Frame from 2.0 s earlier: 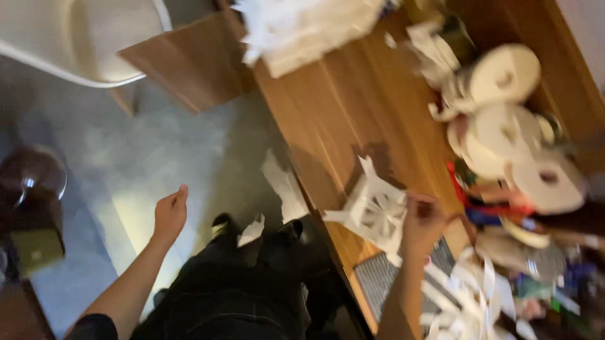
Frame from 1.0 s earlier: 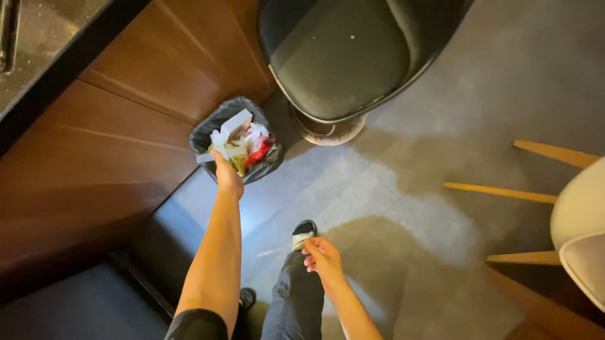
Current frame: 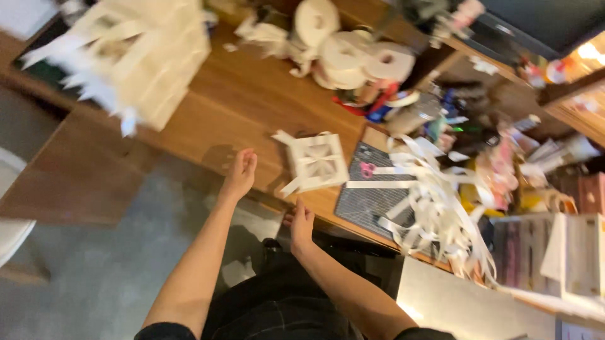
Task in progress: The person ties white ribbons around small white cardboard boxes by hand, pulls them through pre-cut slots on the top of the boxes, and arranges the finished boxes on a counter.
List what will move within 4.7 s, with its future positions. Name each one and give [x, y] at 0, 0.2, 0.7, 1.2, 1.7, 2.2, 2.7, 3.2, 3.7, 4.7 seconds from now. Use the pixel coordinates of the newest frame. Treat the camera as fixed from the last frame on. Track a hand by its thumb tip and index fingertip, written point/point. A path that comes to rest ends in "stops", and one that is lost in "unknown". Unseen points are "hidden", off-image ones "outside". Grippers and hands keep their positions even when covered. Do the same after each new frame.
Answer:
white window box with ribbon bow: [317, 162] [317, 162] [313, 171] [123, 99] [74, 92] [81, 95] [84, 102] stops
left hand: [254, 156]/[251, 149] [283, 153]/[270, 138] [289, 157]/[284, 153] [41, 94]/[46, 91] outside outside outside [269, 164]/[270, 159] [351, 181]/[356, 172] outside
right hand: [301, 198]/[298, 205] [313, 200]/[308, 205] [308, 197]/[307, 198] [116, 127]/[144, 121] [49, 103]/[77, 105] [49, 101]/[80, 102] [81, 108]/[116, 109] [351, 206]/[363, 206] [423, 258]/[444, 269] outside

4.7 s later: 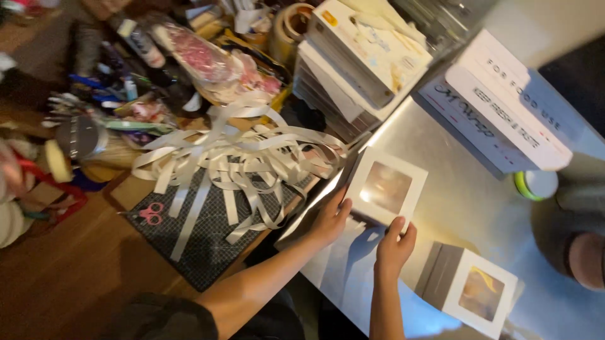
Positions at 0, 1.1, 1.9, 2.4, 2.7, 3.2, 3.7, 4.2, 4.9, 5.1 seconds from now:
plain white window box: [383, 188] [78, 315] [109, 294] [53, 338] stops
long white ribbon strip: [193, 215] [193, 215] [193, 215] [137, 221] [68, 178] outside outside outside outside outside
left hand: [348, 200]/[347, 185] outside/[93, 328] outside/[90, 330] [58, 317]/[24, 313] outside outside outside outside outside outside
right hand: [399, 217]/[395, 219] [105, 318]/[118, 299] [131, 293]/[139, 273] [115, 242]/[115, 230] [44, 232]/[24, 197] unknown

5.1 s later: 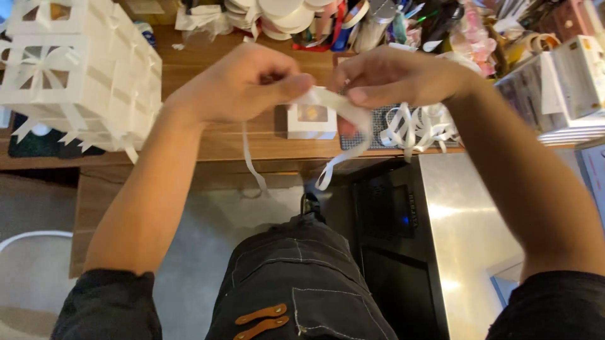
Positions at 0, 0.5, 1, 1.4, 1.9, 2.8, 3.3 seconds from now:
long white ribbon strip: [328, 98] [310, 95] [316, 101] [338, 99] [327, 127] [290, 127] [298, 135]
left hand: [306, 86]/[291, 106] [307, 86]/[295, 105] [297, 94]/[287, 112] [315, 88]/[299, 115] [324, 116]/[315, 133] [263, 129]/[260, 136] [269, 132]/[271, 140]
right hand: [348, 111]/[337, 117] [319, 95]/[317, 110] [341, 108]/[335, 128] [373, 95]/[368, 120] [333, 117]/[333, 133] [316, 122]/[320, 128] [324, 135]/[326, 140]

